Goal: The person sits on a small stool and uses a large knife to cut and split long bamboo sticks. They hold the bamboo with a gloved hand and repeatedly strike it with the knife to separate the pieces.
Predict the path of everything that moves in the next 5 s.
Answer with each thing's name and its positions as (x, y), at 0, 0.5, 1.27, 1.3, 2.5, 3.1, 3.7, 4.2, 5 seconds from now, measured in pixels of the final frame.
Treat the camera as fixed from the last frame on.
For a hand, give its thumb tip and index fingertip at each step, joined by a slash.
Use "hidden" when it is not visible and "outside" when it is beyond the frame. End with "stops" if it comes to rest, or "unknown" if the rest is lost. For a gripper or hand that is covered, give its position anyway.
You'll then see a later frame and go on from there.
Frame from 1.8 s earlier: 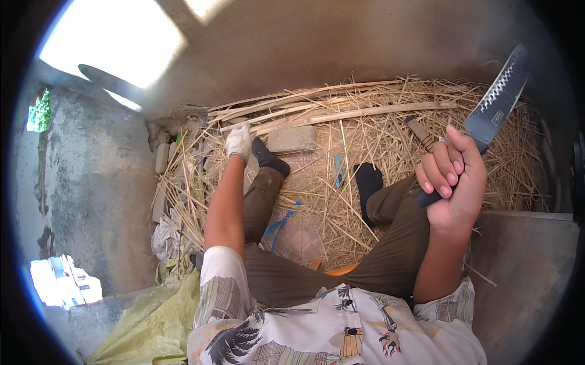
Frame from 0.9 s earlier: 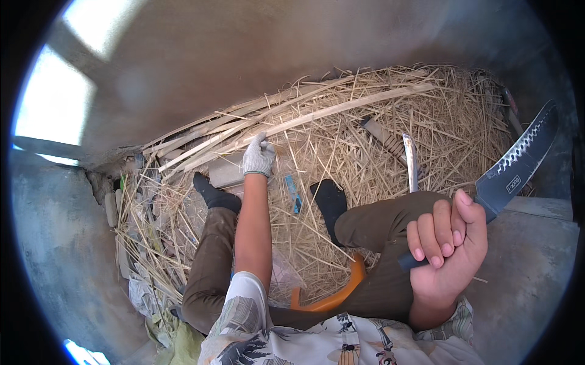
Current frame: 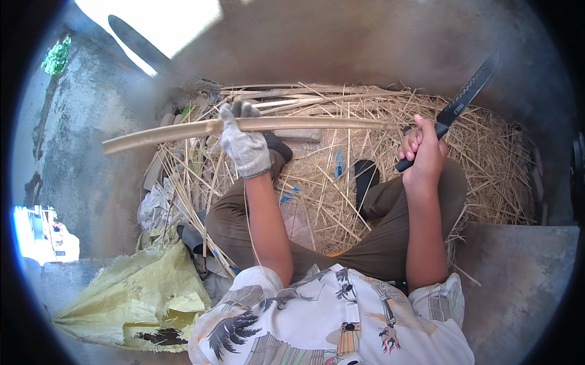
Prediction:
large black knife: (450, 113) (411, 104) (308, 169) (286, 176) (301, 208) (274, 220) (359, 171) (413, 155) (265, 180)
long wide bamboo slat: (265, 123) (164, 244) (178, 177) (177, 174) (196, 229) (197, 243) (212, 253) (170, 186) (213, 111)
left hand: (224, 111)/(231, 107) (152, 200)/(165, 189) (97, 229)/(115, 209) (95, 225)/(117, 205) (127, 330)/(132, 297) (166, 334)/(147, 291) (165, 340)/(161, 301) (87, 258)/(89, 234) unknown
right hand: (420, 117)/(425, 141) (378, 116)/(390, 137) (287, 203)/(301, 216) (279, 218)/(295, 227) (291, 254)/(304, 257) (290, 255)/(303, 257) (320, 237)/(340, 250) (318, 222)/(336, 238) (275, 213)/(294, 214)

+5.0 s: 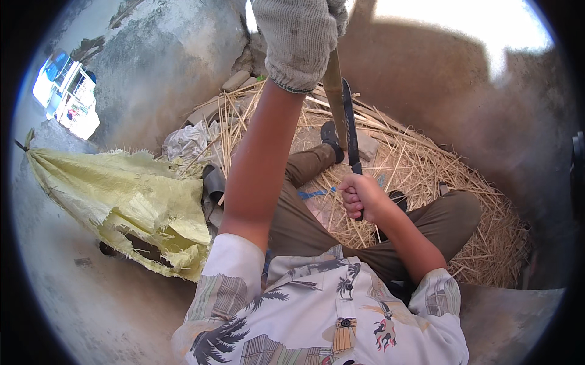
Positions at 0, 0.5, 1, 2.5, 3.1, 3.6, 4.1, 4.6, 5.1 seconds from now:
large black knife: (353, 148) (352, 170) (350, 174) (392, 164) (395, 175) (395, 174) (399, 180) (392, 183) (438, 164)
long wide bamboo slat: (333, 80) (331, 88) (335, 98) (331, 73) (330, 76) (327, 74) (320, 77) (316, 76) (324, 69)
left hand: outside outside outside outside outside outside/(307, 2) outside outside outside
right hand: (346, 178)/(361, 185) (347, 198)/(364, 208) (362, 192)/(374, 204) (370, 195)/(381, 213) (382, 198)/(393, 214) (370, 194)/(374, 213) (389, 184)/(388, 201) (384, 182)/(384, 199) (394, 177)/(399, 198)

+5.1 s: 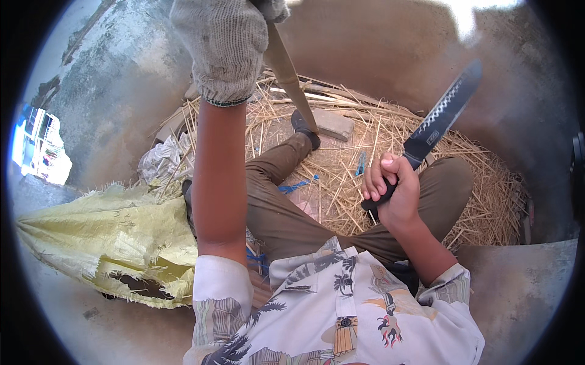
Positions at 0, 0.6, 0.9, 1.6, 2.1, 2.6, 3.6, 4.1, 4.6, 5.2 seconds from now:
large black knife: (425, 139) (384, 111) (324, 124) (369, 108) (333, 125) (323, 144) (509, 88) (473, 75) (443, 67) (523, 88)
long wide bamboo slat: (278, 57) (299, 29) (298, 31) (275, 34) (275, 28) (286, 28) (278, 31) (273, 32) (273, 39) (254, 42)
right hand: (380, 160)/(389, 180) (370, 138)/(386, 155) (350, 143)/(359, 160) (352, 133)/(375, 149) (328, 162)/(348, 170) (319, 170)/(338, 183) (483, 82)/(479, 116) (441, 92)/(453, 117) (420, 90)/(438, 115) (484, 86)/(487, 108)

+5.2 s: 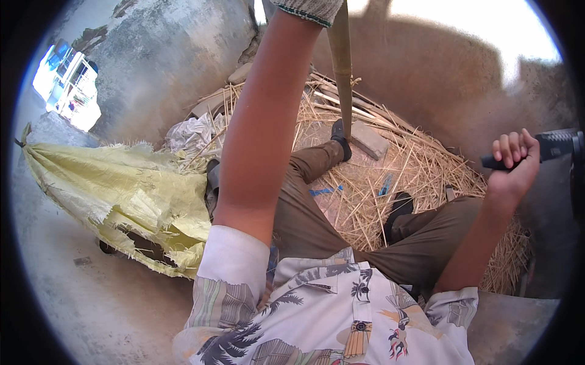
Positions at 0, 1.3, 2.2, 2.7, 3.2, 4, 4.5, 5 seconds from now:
large black knife: (550, 146) (374, 133) (508, 198) (520, 193) (516, 190) (460, 121) (446, 113) (395, 130)
long wide bamboo slat: (339, 44) (371, 46) (349, 47) (354, 48) (362, 63) (318, 42) (325, 52) (361, 54)
right hand: (518, 137)/(517, 158) (418, 131)/(429, 149) (507, 139)/(496, 161) (479, 134)/(473, 154) (484, 135)/(479, 153) (437, 145)/(450, 169) (429, 139)/(437, 160) (397, 164)/(409, 173)

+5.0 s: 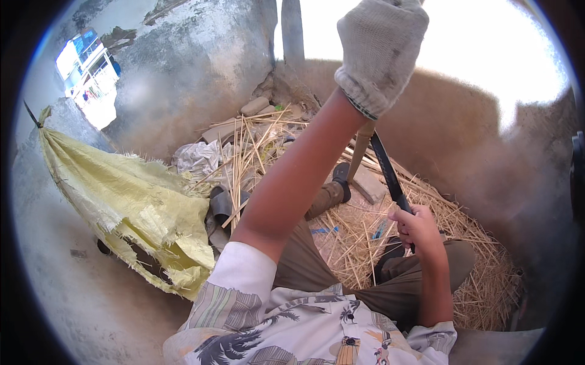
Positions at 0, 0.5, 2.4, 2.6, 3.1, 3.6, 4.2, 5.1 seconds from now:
large black knife: (393, 184) (541, 204) (519, 194) (362, 191) (374, 172) (357, 185) (371, 178) (350, 188)
long wide bamboo slat: (370, 119) (357, 102) (362, 119) (359, 116) (350, 108) (365, 135) (370, 115) (363, 100)
left hand: (416, 8)/(413, 14) outside/(375, 3) (375, 14)/(375, 32) (372, 11)/(372, 29) outside/(364, 20) outside/(379, 8) outside/(383, 15) outside/(357, 30)
right hand: (392, 215)/(401, 224) (527, 192)/(519, 219) (495, 173)/(487, 199) (346, 197)/(354, 207) (367, 193)/(378, 209) (340, 204)/(356, 216) (358, 199)/(373, 217) (340, 209)/(351, 219)

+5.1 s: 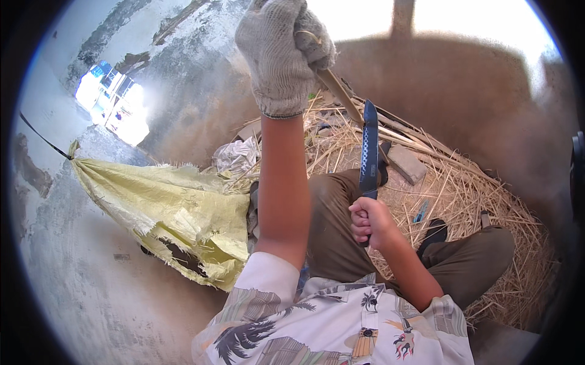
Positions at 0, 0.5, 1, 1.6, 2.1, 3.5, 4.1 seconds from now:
large black knife: (368, 173) (410, 171) (545, 242) (539, 218) (527, 230) (461, 146) (526, 223)
long wide bamboo slat: (331, 82) (361, 96) (338, 96) (372, 87) (389, 89) (359, 91) (341, 80)
left hand: outside/(297, 13) (349, 4)/(351, 25) (382, 96)/(382, 108) (396, 104)/(397, 115) (408, 106)/(407, 117) outside outside
right hand: (359, 196)/(371, 207) (424, 188)/(437, 198) (542, 216)/(539, 238) (480, 168)/(476, 195) (464, 166)/(458, 192) (438, 172)/(446, 192) (463, 163)/(459, 185)

